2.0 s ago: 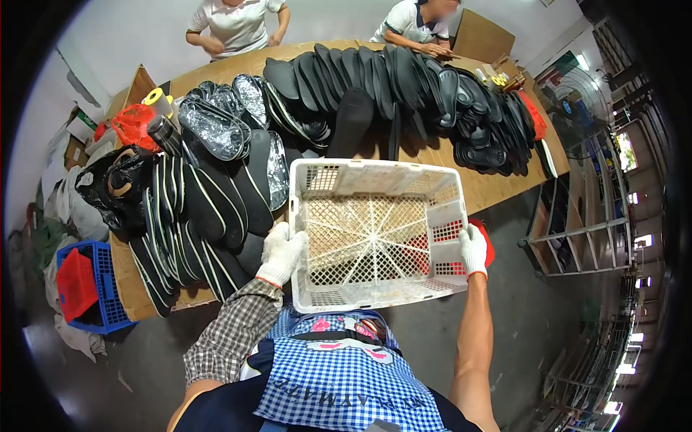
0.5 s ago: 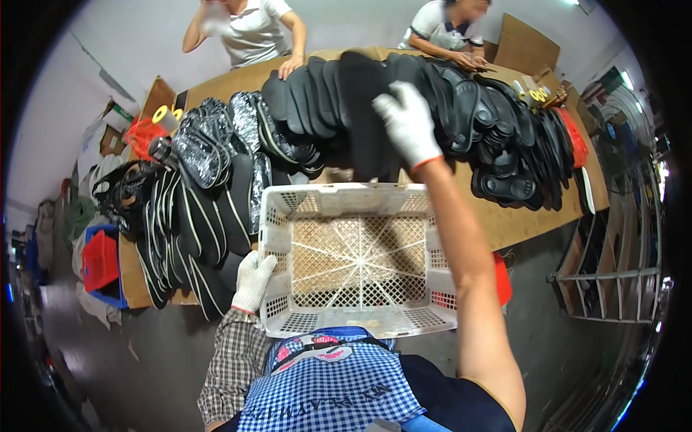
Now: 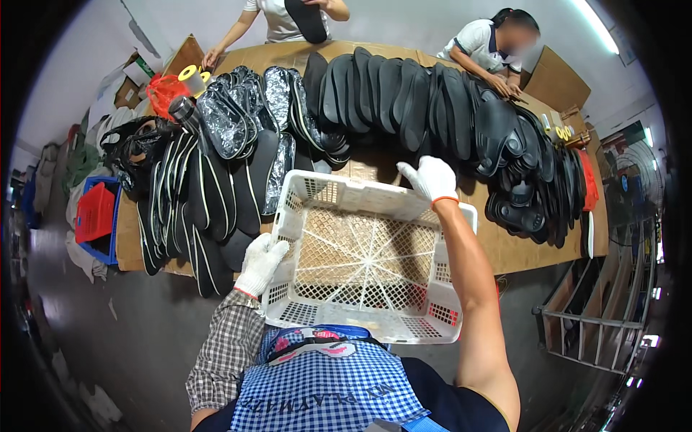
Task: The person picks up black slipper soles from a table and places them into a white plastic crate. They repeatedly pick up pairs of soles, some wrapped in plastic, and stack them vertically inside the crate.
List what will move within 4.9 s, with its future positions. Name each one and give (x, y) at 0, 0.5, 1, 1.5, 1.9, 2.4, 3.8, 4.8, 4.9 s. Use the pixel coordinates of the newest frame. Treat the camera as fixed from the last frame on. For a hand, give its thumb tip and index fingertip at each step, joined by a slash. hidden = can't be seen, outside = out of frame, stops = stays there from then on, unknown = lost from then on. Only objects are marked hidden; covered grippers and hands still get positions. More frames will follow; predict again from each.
white plastic crate: (368, 259) (367, 258) (368, 259) (368, 257) (384, 254) stops
plain black sole: hidden (436, 154) (502, 113) (444, 116) (444, 116) (444, 116) hidden hidden hidden
left hand: (285, 245)/(280, 252) (286, 246)/(281, 248) (281, 246)/(281, 248) (286, 244)/(283, 245) (306, 238)/(302, 238) (226, 239)/(211, 232) (220, 228)/(204, 219) (210, 227)/(206, 211) (210, 228)/(206, 211)
right hand: (402, 164)/(421, 171) (415, 176)/(425, 185) (496, 122)/(511, 119) (451, 170)/(457, 160) (482, 241)/(479, 238) (473, 235)/(485, 224) (234, 211)/(234, 213) (207, 215)/(252, 179) (211, 212)/(252, 176)

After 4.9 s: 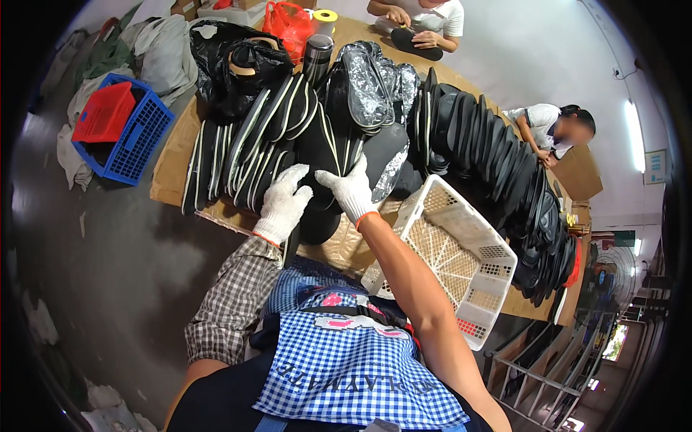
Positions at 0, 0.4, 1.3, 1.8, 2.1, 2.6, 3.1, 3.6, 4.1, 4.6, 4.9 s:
stack of white-edged black soles: (328, 154) (338, 162) (367, 186) (437, 215) (449, 257) (459, 271) (452, 275) (448, 283) (449, 287) (460, 284) (466, 284)
left hand: (306, 190)/(304, 169) (305, 185)/(298, 169) (353, 202)/(347, 160) (430, 239)/(435, 206) (454, 269)/(455, 248) (458, 277)/(453, 254) (451, 288)/(451, 261) (451, 291)/(450, 264) (454, 295)/(451, 268) (458, 284)/(461, 276) (400, 175)/(396, 158)
right hand: (318, 174)/(367, 156) (348, 179)/(349, 164) (365, 248)/(412, 198) (424, 267)/(462, 240) (446, 287)/(474, 266) (447, 289)/(478, 286) (446, 296)/(470, 289) (485, 310)/(501, 308) (482, 308)/(496, 305) (456, 288)/(467, 278) (465, 259)/(477, 248)

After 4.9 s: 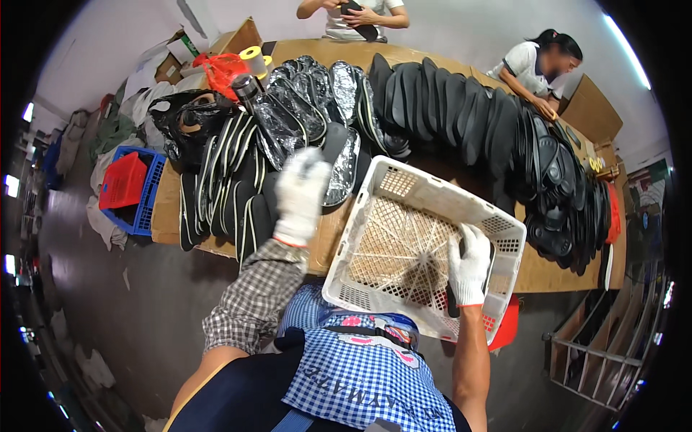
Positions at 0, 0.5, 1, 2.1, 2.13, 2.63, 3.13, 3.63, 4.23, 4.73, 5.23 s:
stack of plastic-wrapped soles: (283, 124) (293, 126) (295, 127) (290, 149) (290, 152) (411, 199) (432, 262) (439, 266) (448, 268) stops
plastic-wrapped black sole: hidden hidden hidden hidden hidden hidden (324, 205) (324, 205) (324, 205) (328, 188) (330, 195)
left hand: (331, 170)/(325, 156) (288, 142)/(273, 144) (291, 147)/(282, 142) (266, 162)/(291, 143) (266, 167)/(292, 147) (390, 225)/(397, 190) (430, 265)/(422, 248) (429, 275)/(427, 248) (437, 264)/(437, 255) (329, 221)/(310, 185) (328, 202)/(329, 192)
right hand: (451, 240)/(463, 225) (313, 135)/(347, 106) (306, 144)/(333, 122) (311, 176)/(314, 150) (312, 179)/(313, 153) (402, 245)/(439, 205) (441, 271)/(455, 262) (438, 282)/(454, 265) (433, 295)/(441, 271) (436, 291)/(443, 271) (377, 241)/(390, 216)

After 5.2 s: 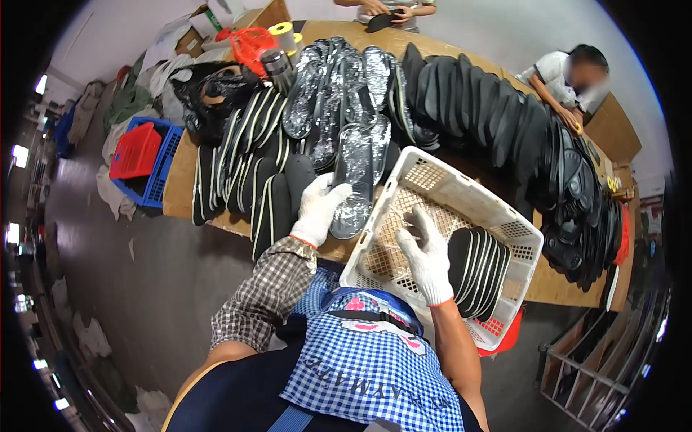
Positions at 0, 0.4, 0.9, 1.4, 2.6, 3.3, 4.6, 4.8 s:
plastic-wrapped black sole: (353, 181) (337, 190) (305, 189) (310, 196) (415, 201) (446, 245) hidden hidden
stack of white-edged black soles: (271, 216) (271, 216) (283, 209) (283, 204) (381, 193) (423, 246) (436, 260) (433, 260)
left hand: (350, 188)/(351, 178) (309, 209)/(293, 193) (298, 243)/(265, 223) (297, 236)/(270, 221) (368, 249)/(369, 195) (432, 242)/(432, 226) (436, 252)/(426, 217) (431, 253)/(421, 221)
right hand: (398, 233)/(412, 208) (340, 211)/(339, 199) (302, 211)/(326, 176) (303, 198)/(323, 188) (420, 237)/(409, 184) (419, 258)/(443, 247) (471, 226)/(480, 222) (453, 223)/(465, 209)

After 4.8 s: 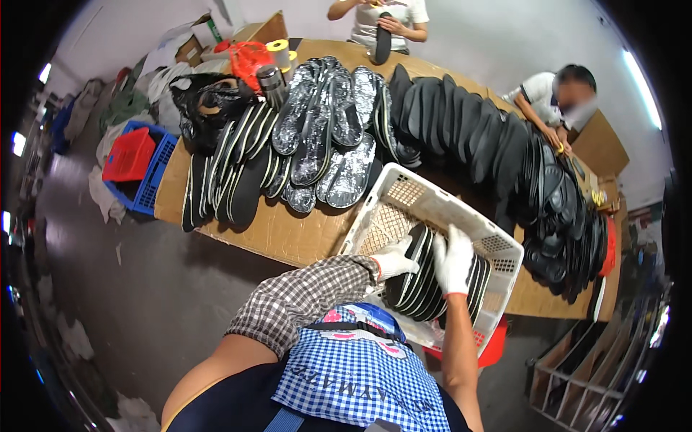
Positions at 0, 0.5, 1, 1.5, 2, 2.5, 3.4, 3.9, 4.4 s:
stack of white-edged black soles: (415, 274) (400, 281) stops
bundle of plastic-wrapped soles: (313, 144) (313, 144) (319, 148) (350, 119) (340, 128) (349, 133) (399, 202) (395, 199) (370, 174)
left hand: (414, 269)/(405, 238) (350, 194)/(350, 182) (316, 118)/(297, 102) (319, 114)/(299, 101) (320, 118)/(296, 100) (325, 119)/(306, 101) (344, 110)/(324, 88) (349, 110)/(342, 72) (340, 145)/(328, 106)
right hand: (436, 239)/(449, 226) (366, 180)/(373, 167) (323, 159)/(337, 157) (359, 119)/(374, 121) (341, 134)/(375, 115) (357, 136)/(356, 133) (411, 219)/(411, 209) (407, 217)/(407, 205) (371, 194)/(395, 166)

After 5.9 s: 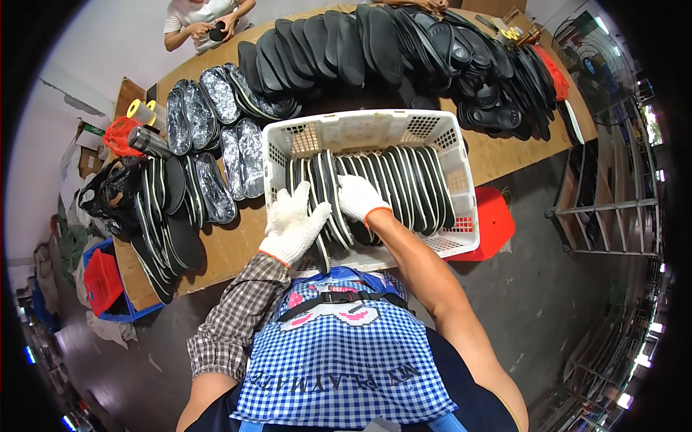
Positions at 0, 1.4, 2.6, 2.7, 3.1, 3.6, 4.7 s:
bundle of plastic-wrapped soles: (322, 205) (311, 197) (314, 189) (314, 189) (316, 202) (316, 196) (309, 196)
white-edged black sole: hidden (432, 184) (390, 190) (404, 201) (438, 204) stops
white-edged black sole: hidden (329, 205) (373, 201) (385, 209) (418, 210) stops
left hand: (325, 209)/(303, 185) (333, 208)/(313, 180) (368, 219)/(362, 190) (348, 215)/(332, 184) (316, 195)/(308, 185) (340, 203)/(305, 173) (335, 169)/(328, 152)
right hand: (339, 188)/(336, 188) (435, 214)/(434, 209) (385, 242)/(394, 203) (403, 242)/(408, 210) (427, 241)/(439, 217) stops

